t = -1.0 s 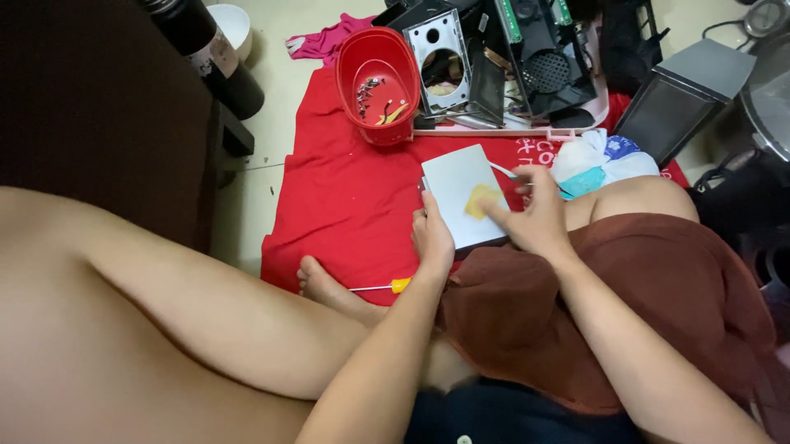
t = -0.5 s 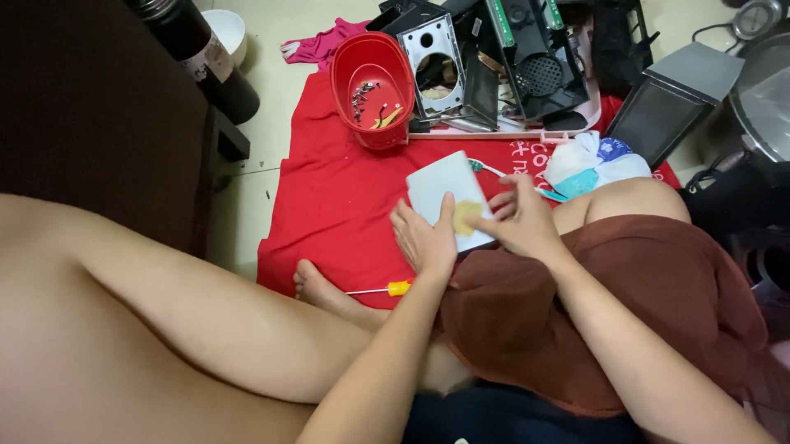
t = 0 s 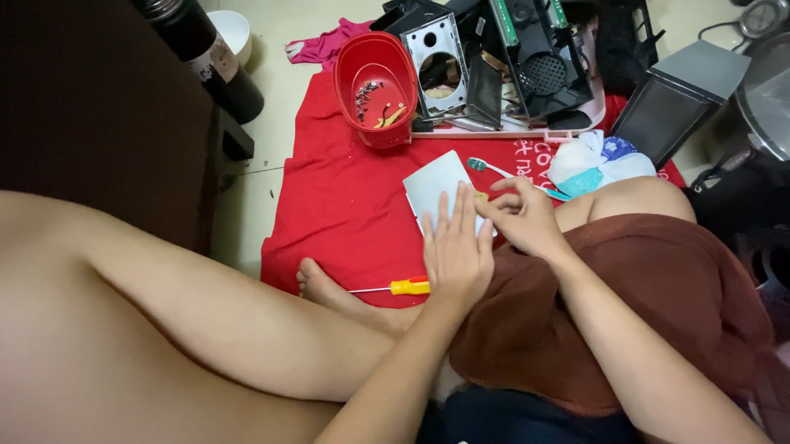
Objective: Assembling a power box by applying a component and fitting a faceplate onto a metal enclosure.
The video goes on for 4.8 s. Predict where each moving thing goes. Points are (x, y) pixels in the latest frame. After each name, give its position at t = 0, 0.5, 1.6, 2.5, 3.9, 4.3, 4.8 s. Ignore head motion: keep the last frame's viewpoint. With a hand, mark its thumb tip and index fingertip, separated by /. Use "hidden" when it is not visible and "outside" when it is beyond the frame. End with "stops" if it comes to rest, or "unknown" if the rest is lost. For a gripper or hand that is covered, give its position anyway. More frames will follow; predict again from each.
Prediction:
small yellow sponge pad: (479, 200) (471, 204) hidden hidden hidden (473, 217) (473, 218)
left hand: (487, 223)/(467, 186) (461, 212)/(447, 182) (463, 184)/(454, 156) (470, 190)/(460, 161) (485, 245)/(480, 207) (474, 248)/(442, 186) (447, 228)/(430, 190)
right hand: (476, 204)/(492, 190) (489, 205)/(478, 210) (479, 212)/(474, 214) (480, 222)/(473, 218) (484, 197)/(478, 198) (461, 219)/(469, 205) (465, 220)/(467, 202)

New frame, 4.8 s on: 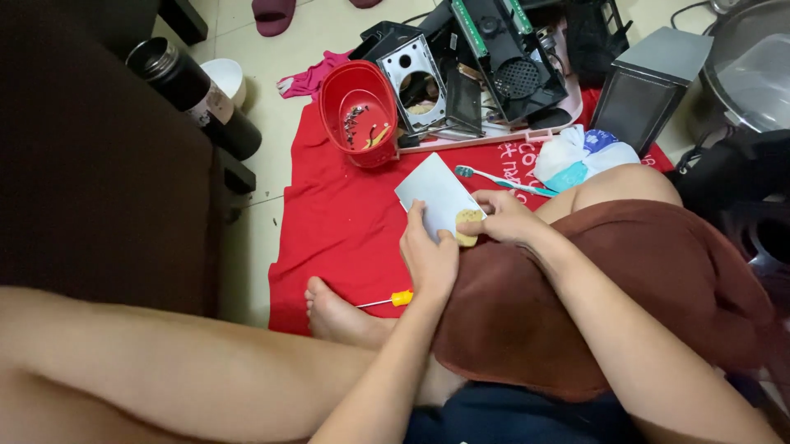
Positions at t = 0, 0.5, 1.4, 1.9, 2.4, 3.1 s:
grey rectangular enclosure box: (441, 200) (478, 154) (427, 203) (408, 213) (406, 218) (400, 213)
small yellow sponge pad: (468, 226) (510, 179) (436, 249) (434, 240) hidden hidden
left hand: (441, 237)/(422, 203) (505, 223)/(507, 199) (416, 218)/(393, 218) (381, 220)/(366, 208) (384, 220)/(364, 194) (375, 227)/(357, 192)
right hand: (459, 229)/(460, 210) (492, 178)/(497, 171) (435, 238)/(430, 239) (436, 236)/(433, 226) (423, 261)/(424, 262) (419, 263)/(403, 253)

